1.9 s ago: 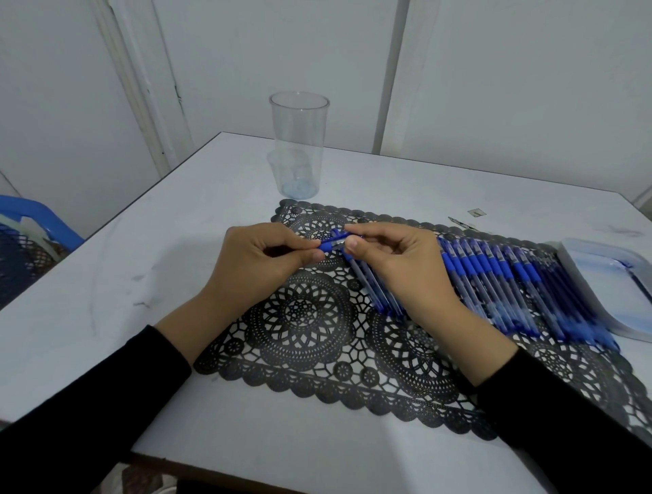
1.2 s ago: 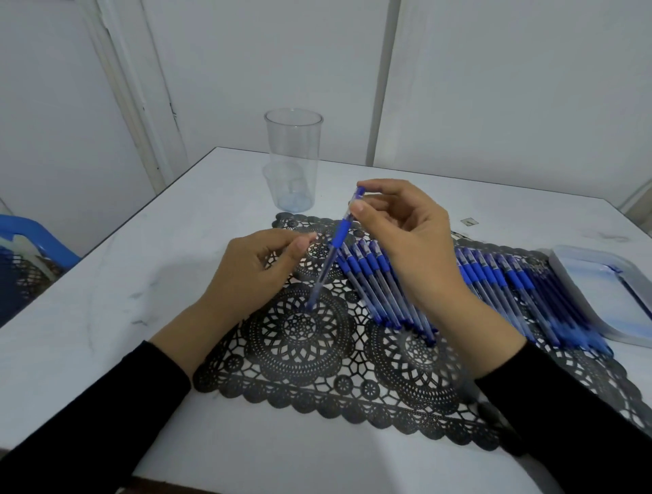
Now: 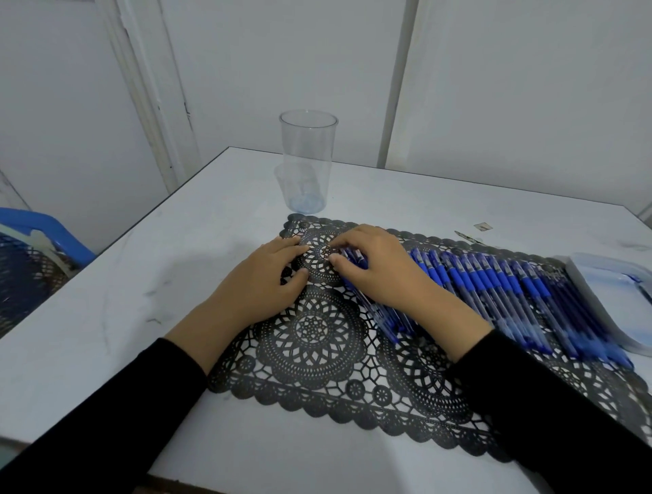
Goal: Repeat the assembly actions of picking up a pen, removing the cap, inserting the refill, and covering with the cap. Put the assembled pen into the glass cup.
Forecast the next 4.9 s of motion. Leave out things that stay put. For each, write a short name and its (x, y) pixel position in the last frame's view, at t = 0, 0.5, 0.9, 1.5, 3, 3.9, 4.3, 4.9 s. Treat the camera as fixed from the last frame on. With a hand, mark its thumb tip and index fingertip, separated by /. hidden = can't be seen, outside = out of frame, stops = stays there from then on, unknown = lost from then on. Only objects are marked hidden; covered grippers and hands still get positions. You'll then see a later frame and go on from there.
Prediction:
clear glass cup: (308, 162) (308, 162) (308, 162) (310, 160) (292, 218) stops
left hand: (308, 266)/(309, 240) (312, 260)/(318, 239) (307, 191)/(284, 146) (324, 172)/(285, 116) (314, 239)/(251, 158) (424, 257)/(416, 233) (420, 266)/(405, 237) (418, 262)/(408, 240)
right hand: (330, 254)/(328, 246) (368, 297)/(356, 263) (367, 298)/(354, 264) (367, 296)/(352, 263) (366, 298)/(356, 266) (469, 248)/(461, 238) (429, 266)/(428, 239) (428, 267)/(428, 248)

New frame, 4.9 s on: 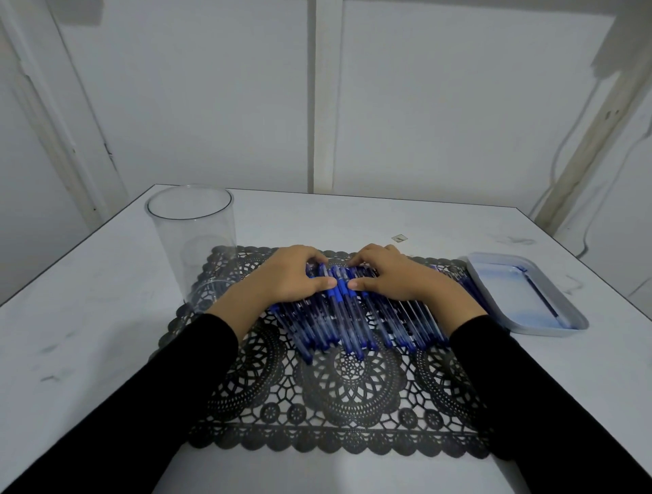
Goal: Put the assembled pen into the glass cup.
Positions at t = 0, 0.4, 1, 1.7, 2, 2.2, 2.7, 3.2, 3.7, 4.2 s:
blue capped pen: (341, 311) (337, 290) (313, 196) (151, 175) (184, 239) (197, 254) stops
blue capped pen: (375, 311) (372, 302) (353, 204) (212, 169) (231, 226) (210, 251) stops
blue capped pen: hidden hidden hidden hidden hidden hidden hidden (322, 304) (322, 304) (329, 267)
blue capped pen: hidden hidden hidden hidden hidden hidden hidden (360, 310) (360, 310) (364, 285)
left hand: (336, 279)/(328, 259) (337, 266)/(334, 241) (313, 154)/(305, 104) (120, 124)/(98, 76) (163, 193)/(162, 173) (164, 193)/(165, 188) (203, 169)/(209, 172) (323, 276)/(306, 248) (324, 279)/(309, 258) (330, 241)/(328, 204)
right hand: (346, 282)/(348, 264) (343, 273)/(350, 256) (359, 154)/(364, 139) (199, 110)/(206, 93) (212, 178)/(216, 168) (219, 188)/(221, 190) (297, 183)/(292, 188) (340, 279)/(337, 256) (340, 287)/(338, 264) (358, 242)/(358, 228)

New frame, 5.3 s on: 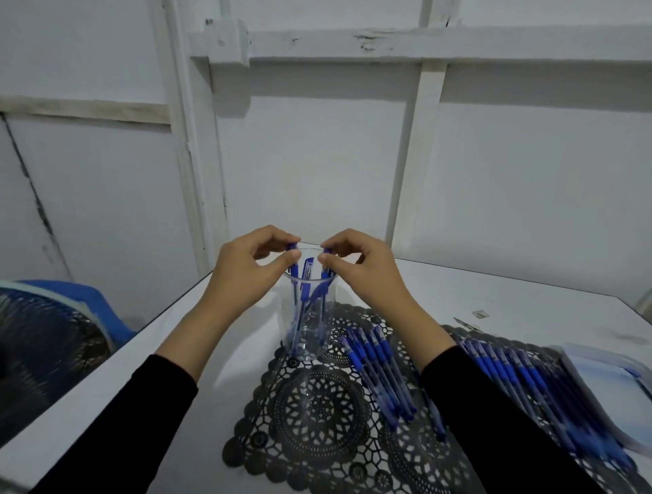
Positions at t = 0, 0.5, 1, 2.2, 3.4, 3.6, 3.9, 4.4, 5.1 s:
blue capped pen: (395, 373) (395, 373) (395, 373) (410, 345) (291, 287) (292, 309) hidden hidden hidden
blue capped pen: (432, 382) (432, 382) (432, 382) (438, 364) (331, 292) (327, 306) (327, 306) hidden hidden
left hand: (298, 253)/(300, 243) (314, 232)/(320, 232) (404, 336)/(393, 315) (419, 329)/(412, 284) (300, 248)/(302, 236) (300, 251)/(301, 254) (319, 238)/(323, 238) (394, 338)/(376, 316) (407, 350)/(386, 313)
right hand: (322, 254)/(324, 251) (352, 251)/(345, 252) (425, 318)/(421, 306) (438, 335)/(438, 315) (336, 250)/(334, 246) (335, 253)/(330, 257) (368, 249)/(358, 249) (413, 332)/(418, 326) (419, 351)/(420, 338)

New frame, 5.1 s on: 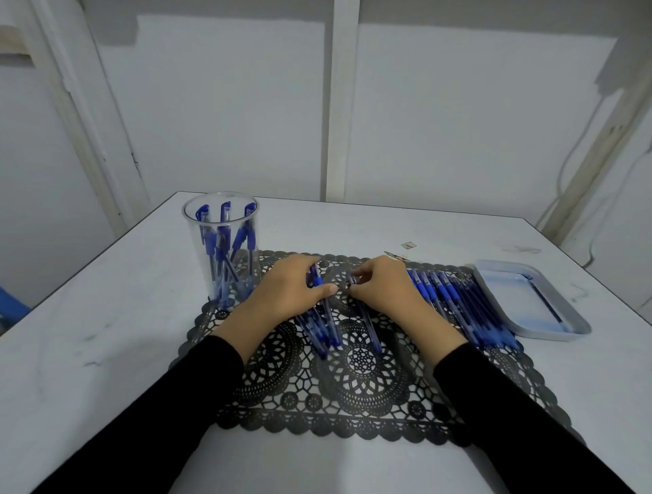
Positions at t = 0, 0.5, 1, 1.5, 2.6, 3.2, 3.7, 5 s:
blue capped pen: (326, 305) (324, 237) (150, 113) (190, 231) hidden hidden hidden hidden
blue capped pen: (365, 314) (361, 234) (237, 128) (213, 221) hidden hidden hidden hidden
blue capped pen: hidden hidden (317, 314) (317, 314) (317, 314) (317, 314) (326, 312) (329, 270)
blue capped pen: hidden hidden hidden hidden (392, 312) (392, 312) (392, 312) (392, 283)
left hand: (337, 285)/(317, 254) (333, 208)/(316, 161) (169, 96)/(142, 49) (201, 183)/(199, 180) (323, 283)/(303, 253) (320, 290)/(301, 272) (335, 286)/(315, 264) (339, 235)/(335, 209)
right hand: (349, 284)/(351, 273) (366, 208)/(363, 174) (281, 121)/(294, 88) (242, 193)/(238, 178) (365, 283)/(362, 262) (362, 297)/(358, 268) (362, 289)/(360, 266) (382, 247)/(372, 230)

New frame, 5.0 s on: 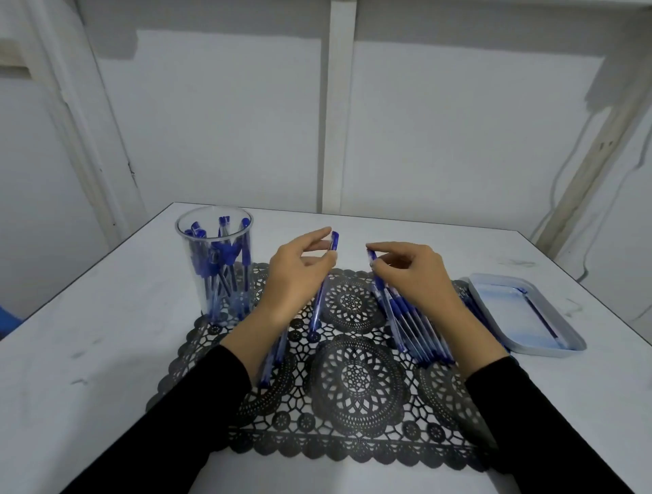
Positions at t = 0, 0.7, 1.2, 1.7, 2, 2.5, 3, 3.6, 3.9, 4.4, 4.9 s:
blue capped pen: (323, 285) (159, 127) (190, 237) hidden hidden hidden hidden hidden hidden hidden hidden
blue capped pen: (386, 298) (247, 138) (222, 235) hidden hidden hidden hidden hidden hidden hidden hidden
blue capped pen: (282, 343) (282, 343) (282, 343) (282, 343) (282, 343) (282, 343) (291, 331) (311, 315) (318, 263) (100, 69) (175, 254)
blue capped pen: hidden hidden hidden hidden (397, 325) (397, 325) (395, 328) (393, 326) (377, 276) (268, 147) (227, 265)
left hand: (334, 249)/(329, 223) (166, 102)/(126, 45) (201, 198)/(193, 181) (241, 206)/(244, 200) (316, 262)/(318, 246) (306, 285)/(296, 275) (315, 289)/(311, 280) (335, 280)/(341, 268) (338, 215)/(339, 191) (166, 72)/(133, 22) (203, 204)/(202, 200)
right hand: (376, 261)/(366, 245) (289, 110)/(296, 83) (234, 203)/(223, 181) (289, 205)/(274, 205) (354, 240)/(346, 235) (372, 291)/(371, 276) (365, 297)/(362, 284) (369, 289)/(364, 280) (374, 229)/(369, 211) (298, 112)/(306, 90) (231, 211)/(225, 208)

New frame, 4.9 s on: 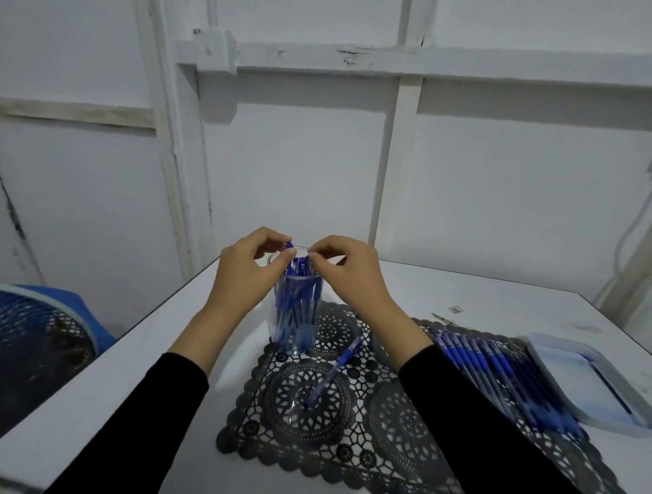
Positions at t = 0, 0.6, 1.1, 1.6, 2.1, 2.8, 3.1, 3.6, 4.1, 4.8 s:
blue capped pen: (334, 372) (334, 372) (341, 366) (346, 362) (365, 346) (273, 200) (277, 250) hidden hidden hidden
blue capped pen: (465, 381) (465, 381) (465, 381) (463, 380) (448, 352) (341, 220) (335, 217) (304, 290) hidden hidden
left hand: (292, 247)/(291, 244) (388, 309)/(389, 299) (359, 342)/(351, 343) (362, 346)/(364, 334) (386, 312)/(389, 291) (273, 173)/(259, 149) (277, 220)/(268, 200) (285, 249)/(285, 254) (404, 275)/(407, 279) (447, 344)/(449, 332)
right hand: (313, 254)/(308, 252) (415, 294)/(409, 287) (437, 344)/(440, 347) (445, 349)/(432, 340) (432, 320)/(425, 306) (354, 204)/(361, 172) (351, 201)/(363, 173) (319, 256)/(316, 252) (426, 284)/(416, 280) (456, 341)/(448, 326)

